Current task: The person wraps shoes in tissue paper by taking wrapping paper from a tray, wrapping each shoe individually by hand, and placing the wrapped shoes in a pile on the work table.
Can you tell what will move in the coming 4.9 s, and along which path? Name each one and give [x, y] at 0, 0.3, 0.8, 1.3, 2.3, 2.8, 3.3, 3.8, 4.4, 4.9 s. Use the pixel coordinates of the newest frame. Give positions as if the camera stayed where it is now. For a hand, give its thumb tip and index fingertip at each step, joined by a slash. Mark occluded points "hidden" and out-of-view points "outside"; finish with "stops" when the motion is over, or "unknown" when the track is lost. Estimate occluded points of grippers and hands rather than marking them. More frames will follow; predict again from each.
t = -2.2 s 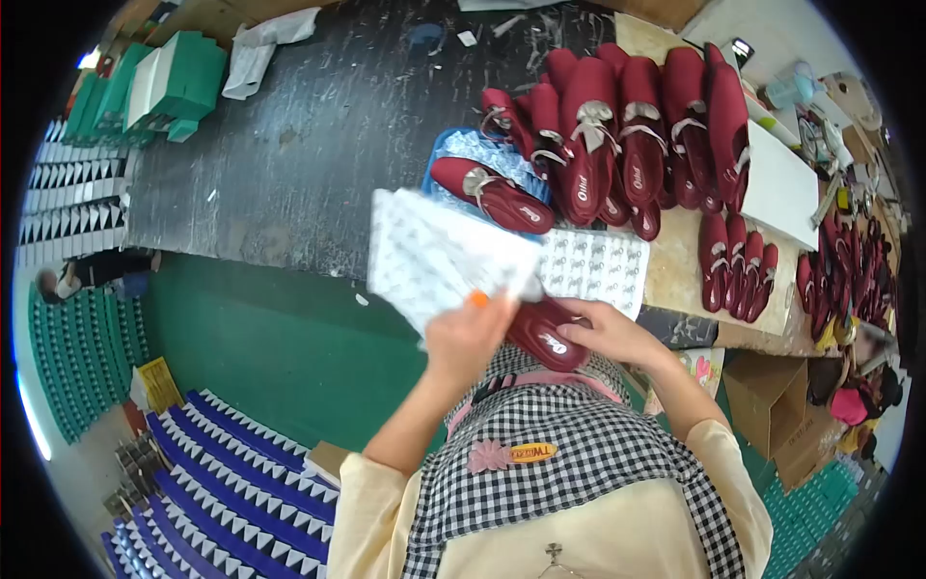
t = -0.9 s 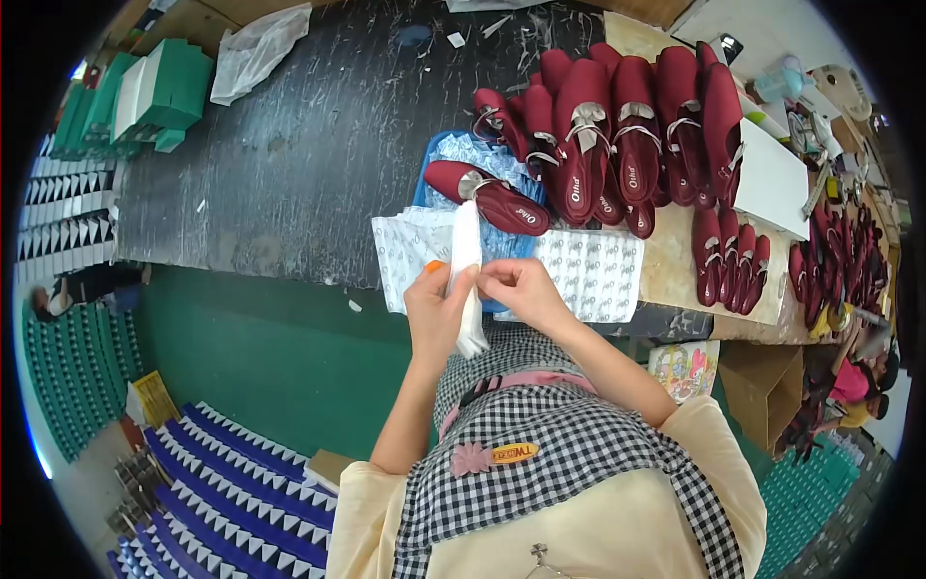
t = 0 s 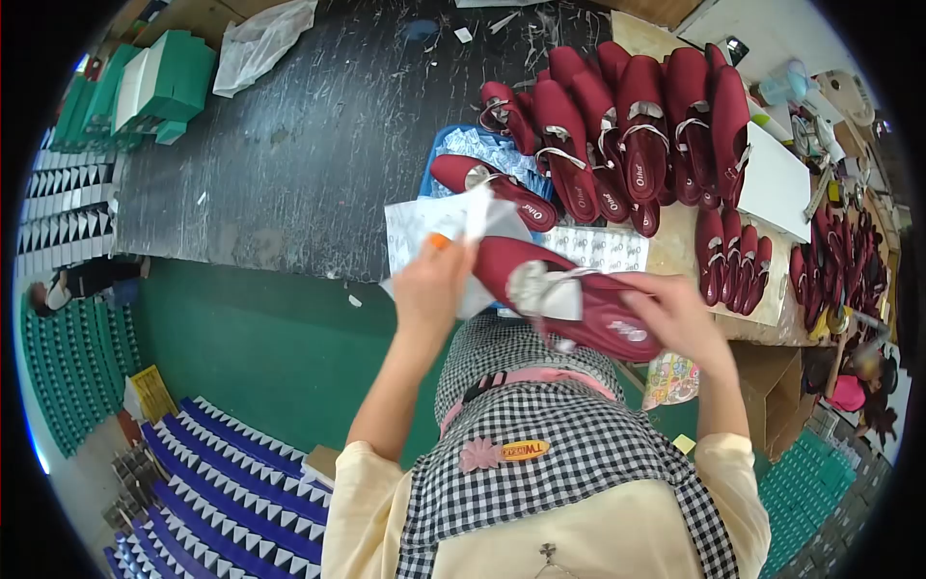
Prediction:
stack of white printed tissue wrappers: [446, 243] [362, 274] [411, 275] [421, 240] [459, 249] [440, 233] [328, 218] [382, 199] [312, 238] [496, 238]
burgundy shoe with bow: [564, 297] [332, 162] hidden hidden hidden hidden hidden hidden hidden hidden
burgundy shoe with bow: [495, 191] [495, 191] [486, 190] [528, 292] hidden hidden hidden hidden hidden hidden
burgundy shoe with bow: [564, 149] [564, 149] [564, 149] [564, 149] [564, 149] [560, 274] hidden hidden hidden hidden
burgundy shoe with bow: [506, 116] [506, 116] [506, 116] [506, 116] [506, 116] [506, 116] [506, 116] [501, 110] [255, 52] hidden
left hand: [469, 251]/[459, 243] [364, 296]/[359, 314] [387, 266]/[380, 278] [452, 244]/[444, 239] [429, 250]/[421, 264] [477, 257]/[470, 248] [318, 233]/[318, 260] [382, 196]/[377, 207] [296, 243]/[300, 276] [481, 239]/[464, 261]
right hand: [633, 299]/[617, 279] [362, 215]/[352, 187] [532, 200]/[535, 193] [587, 280]/[579, 277] [585, 214]/[586, 197] [617, 277]/[604, 261] [371, 223]/[373, 222] [538, 84]/[533, 82] [320, 222]/[317, 209] [762, 171]/[766, 159]

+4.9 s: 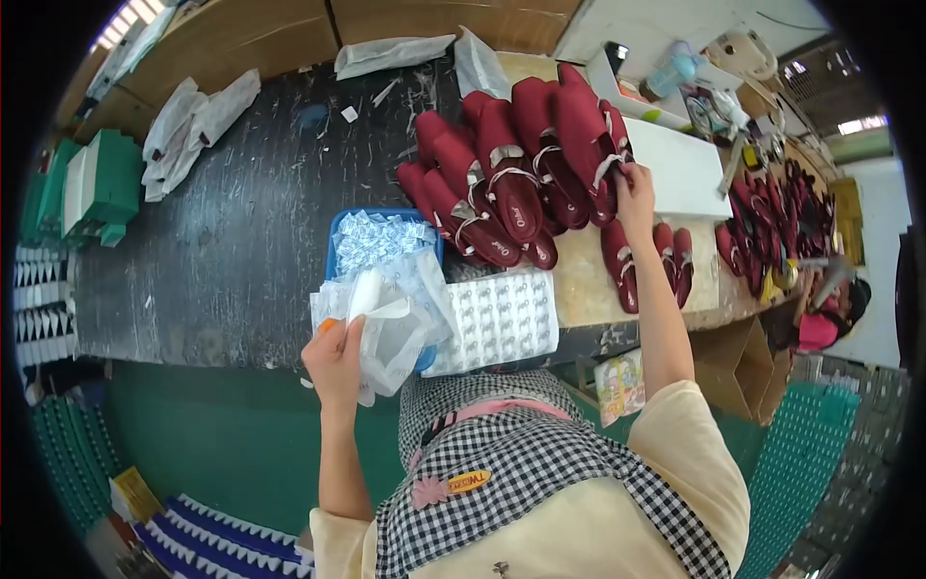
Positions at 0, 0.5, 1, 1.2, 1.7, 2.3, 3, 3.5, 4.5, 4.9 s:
stack of white printed tissue wrappers: [369, 321] [376, 325] [331, 334] [364, 320] [330, 313] [287, 339] [346, 311] [319, 318] [255, 274] [365, 288]
burgundy shoe with bow: [586, 140] [458, 328] [217, 222] [160, 193] [160, 193] [160, 193] [160, 193] [160, 193] hidden hidden
burgundy shoe with bow: [547, 149] [547, 149] [547, 149] [545, 146] [410, 334] hidden hidden hidden hidden hidden
burgundy shoe with bow: [508, 169] [508, 169] [508, 169] [508, 169] [508, 169] [508, 169] [461, 328] hidden hidden hidden
left hand: [356, 325]/[346, 346] [419, 351]/[414, 348] [299, 347]/[297, 372] [354, 322]/[349, 334] [347, 342]/[341, 335] [266, 351]/[274, 372] [393, 324]/[385, 314] [290, 333]/[296, 353] [224, 322]/[237, 326] [347, 291]/[341, 301]
right hand: [634, 177]/[637, 163] [459, 317]/[437, 308] [498, 215]/[497, 197] [589, 174]/[589, 161] [441, 324]/[423, 320] [329, 320]/[328, 318] [488, 315]/[471, 298] [393, 292]/[387, 285] [247, 315]/[252, 313] [600, 168]/[607, 162]

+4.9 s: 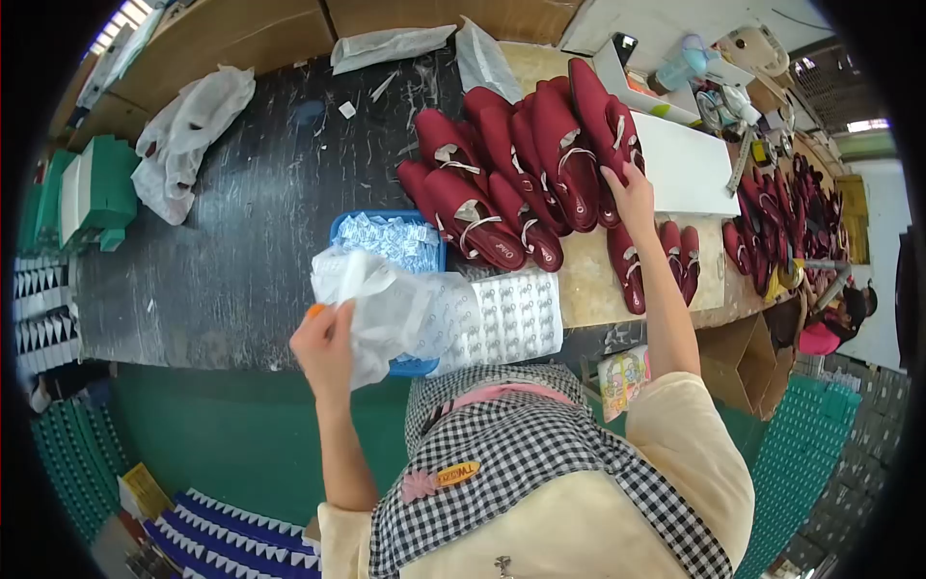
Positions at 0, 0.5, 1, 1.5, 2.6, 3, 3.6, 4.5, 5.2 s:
stack of white printed tissue wrappers: [365, 307] [385, 281] [304, 293] [379, 310] [378, 320] [382, 322] [447, 328] [400, 342] [274, 364]
burgundy shoe with bow: [598, 119] [454, 300] [438, 321] [432, 313] [408, 321] [408, 323] [473, 378] [440, 378] hidden
left hand: [346, 310]/[341, 321] [433, 328]/[430, 313] [362, 326]/[357, 316] [471, 357]/[467, 356] [363, 337]/[359, 355] [371, 334]/[366, 357] [459, 351]/[446, 368] [370, 367]/[363, 393] [206, 386]/[225, 387]
right hand: [609, 172]/[616, 164] [467, 338]/[457, 327] [460, 327]/[455, 331] [460, 324]/[445, 312] [435, 294]/[430, 282] [420, 285]/[410, 266] [483, 365]/[481, 357] [479, 372]/[457, 374] [660, 376]/[636, 415]

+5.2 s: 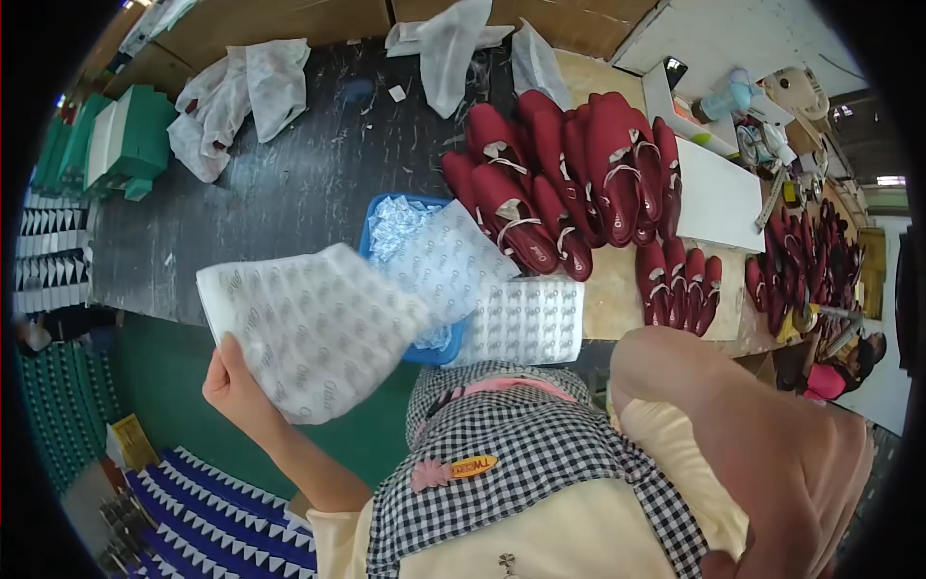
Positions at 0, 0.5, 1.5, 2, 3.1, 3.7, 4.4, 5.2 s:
stack of white printed tissue wrappers: [304, 330] [313, 325] [326, 328] [341, 333] [455, 279] [420, 265] [383, 303] [390, 294]
burgundy shoe with bow: [615, 166] [615, 166] [615, 166] [615, 166] [612, 165] [545, 325] [246, 56] hidden
burgundy shoe with bow: hidden hidden hidden hidden hidden [602, 181] [605, 166] [450, 319]
left hand: [228, 342]/[249, 347] [253, 328]/[263, 329] [275, 324]/[282, 333] [290, 322]/[295, 336] [450, 285]/[446, 283] [463, 281]/[455, 280] [356, 298]/[355, 314] [411, 326]/[403, 322]
right hand: [736, 357]/[718, 388] outside outside unknown

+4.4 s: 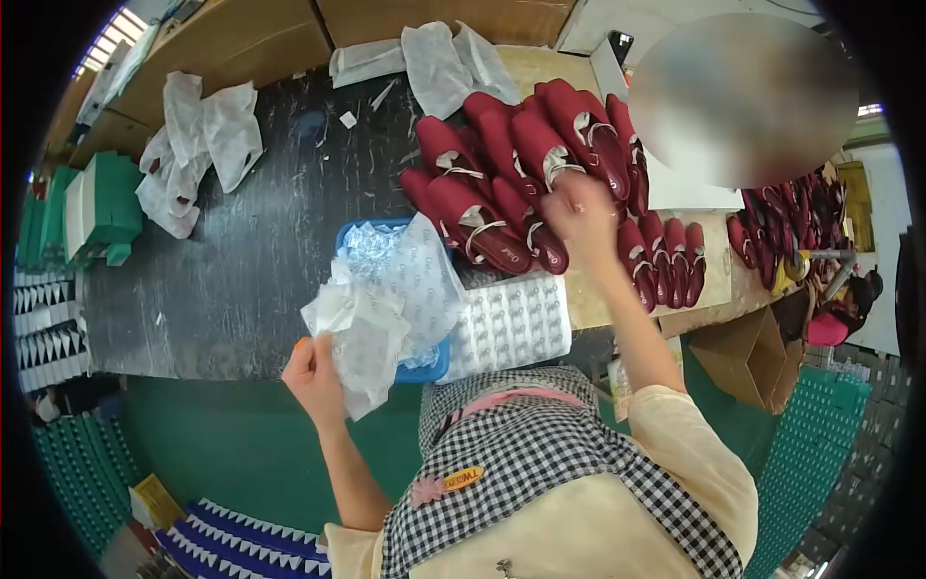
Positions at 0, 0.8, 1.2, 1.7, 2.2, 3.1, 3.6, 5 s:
stack of white printed tissue wrappers: [354, 336] [359, 326] [208, 355] [375, 330] [358, 334] [368, 322] [319, 334] [358, 341]
burgundy shoe with bow: [550, 159] [419, 341] [106, 208] hidden hidden hidden hidden hidden
burgundy shoe with bow: [587, 138] [587, 138] [587, 138] [547, 168] [390, 326] hidden hidden hidden
burgundy shoe with bow: [506, 152] [506, 152] [506, 152] [506, 152] [506, 152] [444, 313] [392, 346] [405, 289]
left hand: [328, 336]/[330, 351] [384, 354]/[376, 351] [190, 394]/[207, 412] [378, 314]/[375, 324] [420, 381]/[415, 390] [357, 308]/[351, 311] [350, 356]/[346, 355] [396, 334]/[401, 332]
right hand: [554, 205]/[553, 188] [434, 357]/[413, 331] [193, 329]/[187, 324] [589, 194]/[589, 180] [412, 334]/[395, 329] [525, 343]/[512, 339] [444, 367]/[424, 357] [443, 314]/[432, 310]

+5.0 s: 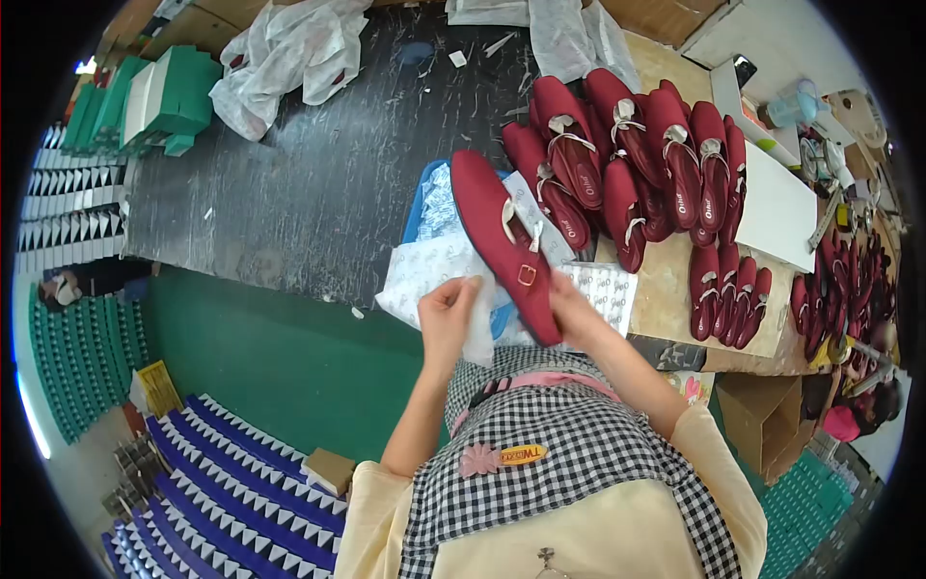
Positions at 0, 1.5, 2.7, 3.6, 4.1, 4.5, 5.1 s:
stack of white printed tissue wrappers: [431, 282] [389, 309] [496, 299] hidden hidden hidden hidden
burgundy shoe with bow: [503, 243] [510, 343] hidden hidden hidden hidden hidden
burgundy shoe with bow: [624, 214] [624, 214] [627, 222] [254, 122] [271, 81] stops
single printed tissue sheet: [532, 224] [532, 224] [532, 224] [532, 224] [485, 233] [487, 239] [510, 261]
left hand: [475, 286]/[479, 285] [464, 344]/[468, 335] [480, 259]/[478, 251] [355, 297]/[332, 281] [566, 229]/[539, 224] [570, 236]/[541, 221] [523, 278]/[527, 272]
right hand: [532, 280]/[519, 272] [514, 328]/[498, 310] [641, 254]/[643, 243] [291, 201]/[292, 161] [785, 535]/[773, 537] unknown

